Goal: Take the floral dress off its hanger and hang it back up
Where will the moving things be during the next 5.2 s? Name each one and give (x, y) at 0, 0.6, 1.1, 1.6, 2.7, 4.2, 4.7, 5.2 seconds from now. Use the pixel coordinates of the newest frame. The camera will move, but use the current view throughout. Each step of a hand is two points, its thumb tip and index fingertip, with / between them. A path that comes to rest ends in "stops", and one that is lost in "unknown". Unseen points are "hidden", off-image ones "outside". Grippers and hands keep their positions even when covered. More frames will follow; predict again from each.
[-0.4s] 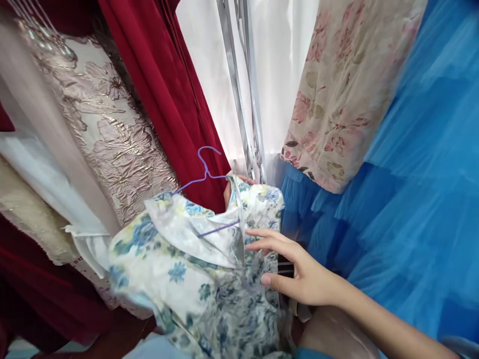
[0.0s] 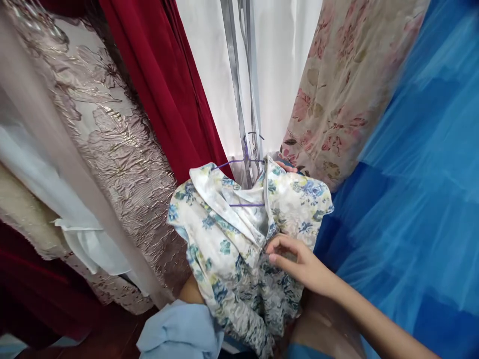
white dress with blue flowers: (245, 249) (242, 248) (243, 241) (254, 228) (253, 229) (265, 237) (276, 285) (259, 260)
right hand: (271, 258)/(268, 257) (261, 256)/(265, 259) (264, 275)/(265, 291) (268, 280)/(270, 296) (253, 196)/(250, 205) (254, 261)/(253, 261) (271, 267)/(272, 267) (275, 208)/(276, 203)

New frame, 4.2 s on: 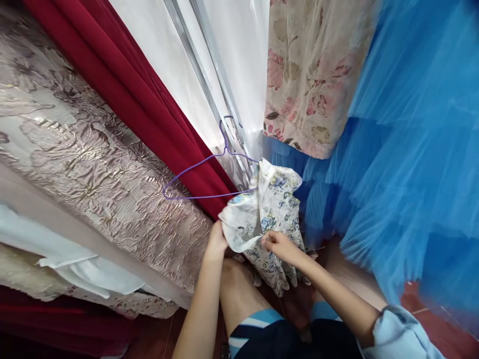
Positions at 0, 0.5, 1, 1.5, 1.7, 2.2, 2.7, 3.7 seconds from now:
white dress with blue flowers: (268, 219) (288, 261) (267, 242) (236, 233) (239, 227) (254, 229) (252, 217) (250, 236)
left hand: (228, 207)/(232, 213) (281, 224)/(291, 224) (220, 245)/(226, 245) (165, 203)/(172, 206) (180, 185)/(184, 187) (191, 191)/(194, 195) (194, 186)/(200, 187) (177, 207)/(176, 215)
right hand: (263, 244)/(261, 245) (279, 246)/(280, 245) (271, 189)/(271, 183) (272, 193)/(279, 197) (276, 195)/(281, 200) (285, 195)/(292, 198) (283, 205)/(291, 205) (285, 200)/(288, 203)

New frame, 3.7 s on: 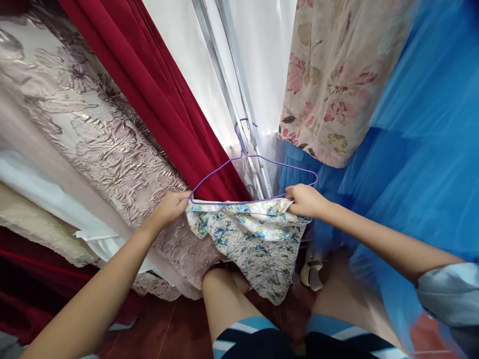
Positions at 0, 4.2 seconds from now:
white dress with blue flowers: (253, 237) (265, 225)
left hand: (189, 201)/(187, 208) (248, 250)/(257, 243)
right hand: (292, 207)/(295, 210) (281, 264)/(279, 266)

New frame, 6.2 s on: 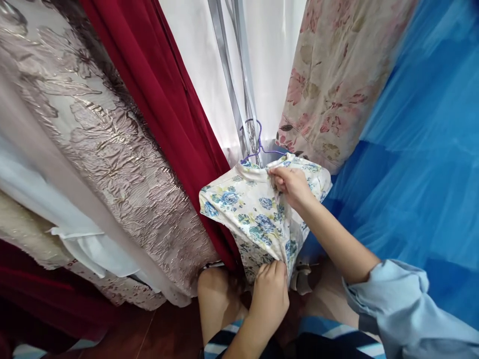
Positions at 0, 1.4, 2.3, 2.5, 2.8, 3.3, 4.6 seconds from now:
white dress with blue flowers: (263, 214) (263, 212) (297, 211) (296, 216) (295, 240) (291, 256) (259, 230)
purple wire hanger: (260, 160) (260, 160) (260, 160) (260, 160) (260, 160) (260, 160) (266, 174)
left hand: (282, 277)/(288, 278) (228, 155)/(232, 167) (298, 218)/(302, 218) (291, 216)/(290, 201) (280, 233)/(283, 209) (255, 254)/(252, 255) (226, 170)/(237, 163)
right hand: (271, 170)/(270, 174) (276, 214)/(280, 219) (278, 240)/(271, 223) (290, 217)/(284, 213) (293, 233)/(285, 229) (309, 192)/(309, 188) (288, 197)/(291, 202)

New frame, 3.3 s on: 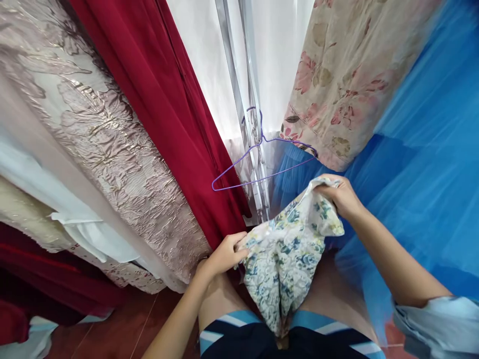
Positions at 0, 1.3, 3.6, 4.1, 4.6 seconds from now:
white dress with blue flowers: (288, 254) (257, 226) hidden (240, 233) (247, 223)
purple wire hanger: (263, 159) (264, 169) hidden hidden (252, 167)
left hand: (251, 249)/(248, 251) (224, 163)/(237, 155) unknown
right hand: (312, 189)/(312, 186) (289, 194)/(292, 199) (278, 282)/(265, 259) (261, 251)/(266, 256) (276, 259)/(280, 269)

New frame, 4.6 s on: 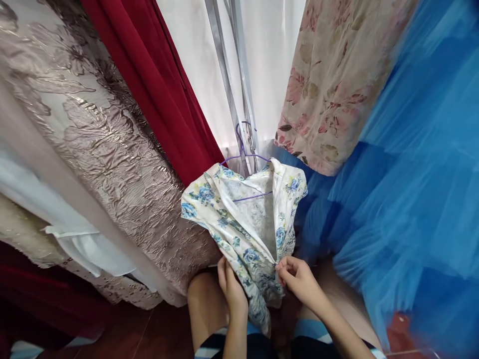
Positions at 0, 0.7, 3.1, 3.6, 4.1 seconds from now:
white dress with blue flowers: (245, 229) (259, 216) (280, 254) (275, 266) (303, 268)
left hand: (227, 261)/(229, 256) (271, 279)/(275, 288) (253, 228)/(255, 234) (276, 238)/(273, 226) outside/(275, 340)
right hand: (275, 264)/(279, 275) (271, 255)/(274, 271) (253, 255)/(246, 231) (281, 227)/(281, 235) unknown

